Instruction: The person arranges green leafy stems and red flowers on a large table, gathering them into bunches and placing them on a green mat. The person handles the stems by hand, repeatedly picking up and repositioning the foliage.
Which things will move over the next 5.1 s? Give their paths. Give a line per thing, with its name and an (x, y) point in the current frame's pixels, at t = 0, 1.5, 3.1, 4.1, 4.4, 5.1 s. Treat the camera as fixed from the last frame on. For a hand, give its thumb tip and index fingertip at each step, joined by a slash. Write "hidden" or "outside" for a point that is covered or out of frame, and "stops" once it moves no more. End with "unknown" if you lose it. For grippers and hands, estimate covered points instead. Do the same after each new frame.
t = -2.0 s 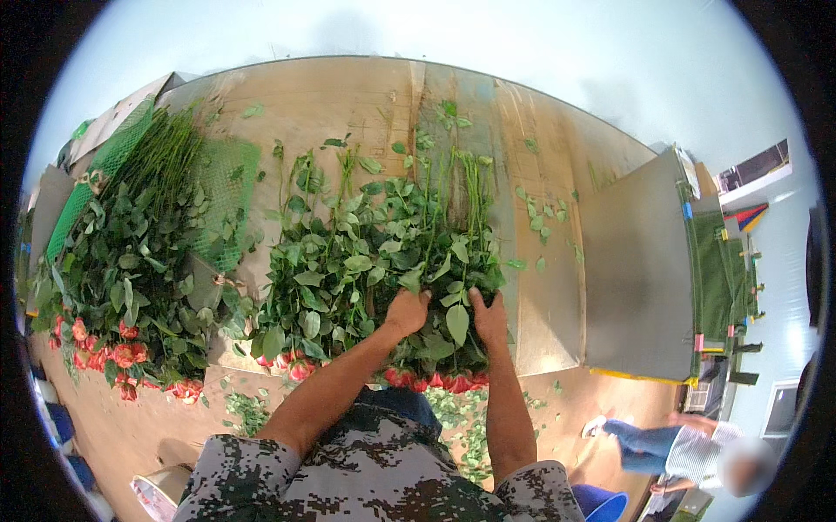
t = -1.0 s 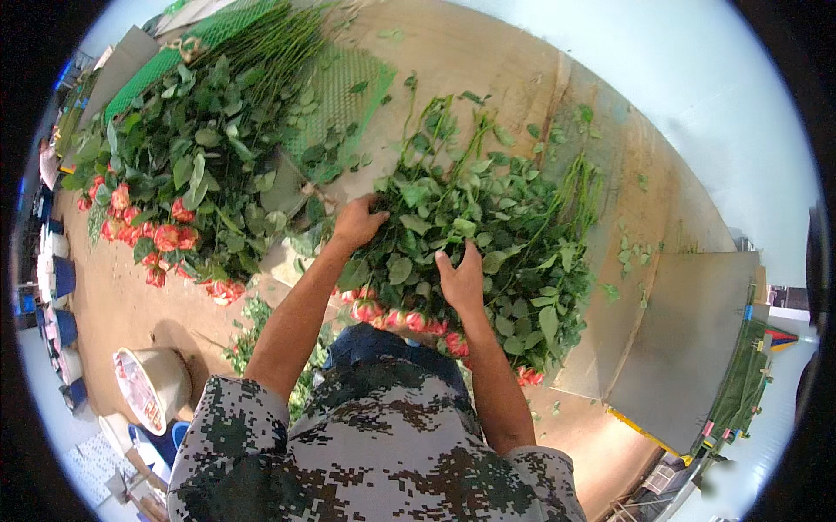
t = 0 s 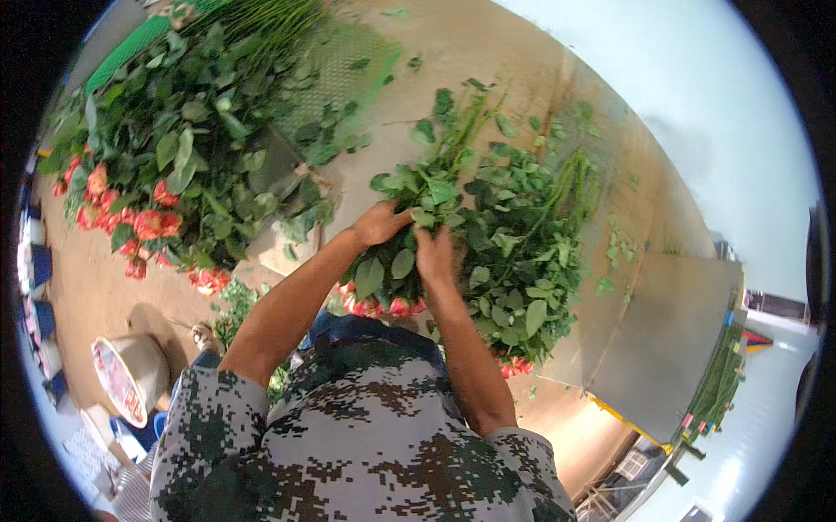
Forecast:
leafy bunch of red roses: (411, 222) (347, 198) (273, 314) (219, 346) (203, 336) (109, 392)
leafy bunch of red roses: (526, 258) (520, 269) (545, 264) (533, 280) (550, 285) (107, 243)
left hand: (413, 214)/(412, 206) (337, 226)/(344, 218) (284, 378)/(277, 340) (199, 363)/(201, 346) (184, 354)/(190, 337) (115, 406)/(112, 392)
right hand: (418, 225)/(440, 214) (513, 272)/(567, 269) (540, 285)/(568, 280) (535, 275)/(561, 268) (554, 287)/(560, 266) (122, 260)/(118, 242)

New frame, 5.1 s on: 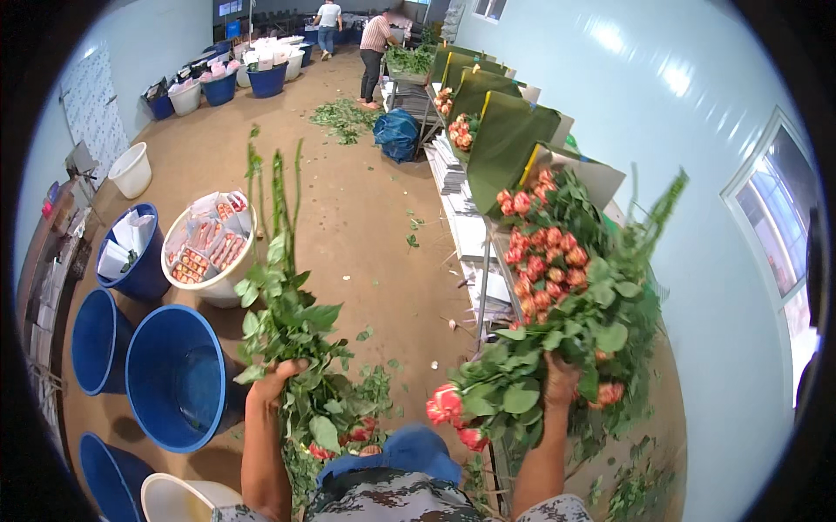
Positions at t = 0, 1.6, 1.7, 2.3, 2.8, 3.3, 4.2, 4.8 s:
leafy bunch of red roses: (295, 339) (413, 122) (420, 111) (463, 116) (479, 141) (503, 170) hidden hidden
leafy bunch of red roses: (564, 342) (525, 231) (529, 239) (498, 156) (479, 134) (468, 162) (474, 82) (484, 123)
left hand: (303, 366)/(304, 347) (398, 123)/(407, 124) (404, 104)/(412, 111) (447, 107)/(458, 111) (463, 129)/(477, 135) (506, 159)/(505, 161) (423, 123)/(425, 127) (410, 117)/(411, 121)
right hand: (543, 354)/(549, 342) (491, 235)/(501, 231) (496, 243)/(503, 238) (485, 147)/(488, 159) (473, 128)/(467, 133) (448, 160)/(453, 170) (455, 80)/(470, 84) (484, 118)/(499, 123)

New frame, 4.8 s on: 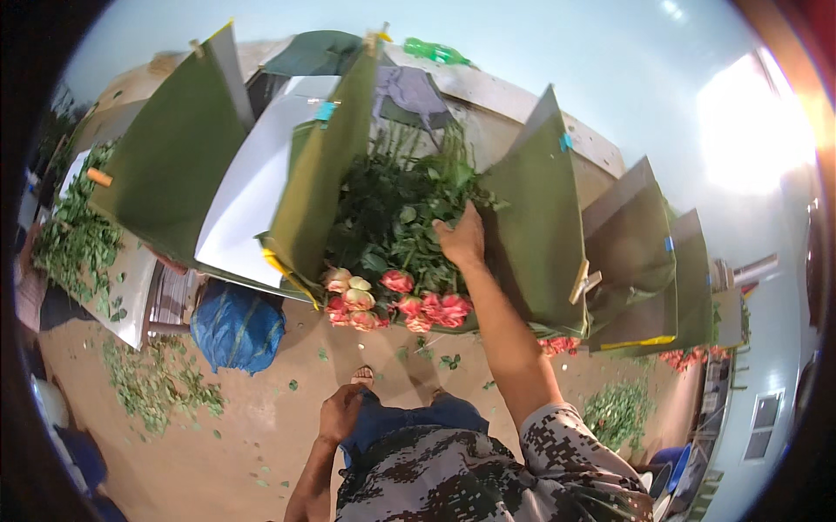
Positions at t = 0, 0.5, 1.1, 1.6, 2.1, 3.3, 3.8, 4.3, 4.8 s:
leafy bunch of red roses: (438, 228) (660, 367) hidden hidden hidden hidden hidden hidden hidden
large armful of roses: (690, 335) (690, 335) (690, 335) (690, 335) (690, 335) (671, 304) (679, 303) stops
left hand: (360, 398)/(358, 389) (471, 411)/(469, 401) (601, 424)/(597, 422) (664, 403)/(661, 404) (708, 365)/(708, 360) (684, 295)/(679, 297) (684, 295)/(686, 283) (673, 294)/(668, 296) (689, 292)/(684, 288)
right hand: (436, 225)/(472, 205) (644, 438)/(656, 424) (685, 432)/(685, 427) (557, 502)/(553, 503) (671, 387)/(668, 387) (677, 302)/(669, 305) (682, 301)/(675, 303) (679, 299)/(669, 304) (680, 304)/(669, 300)

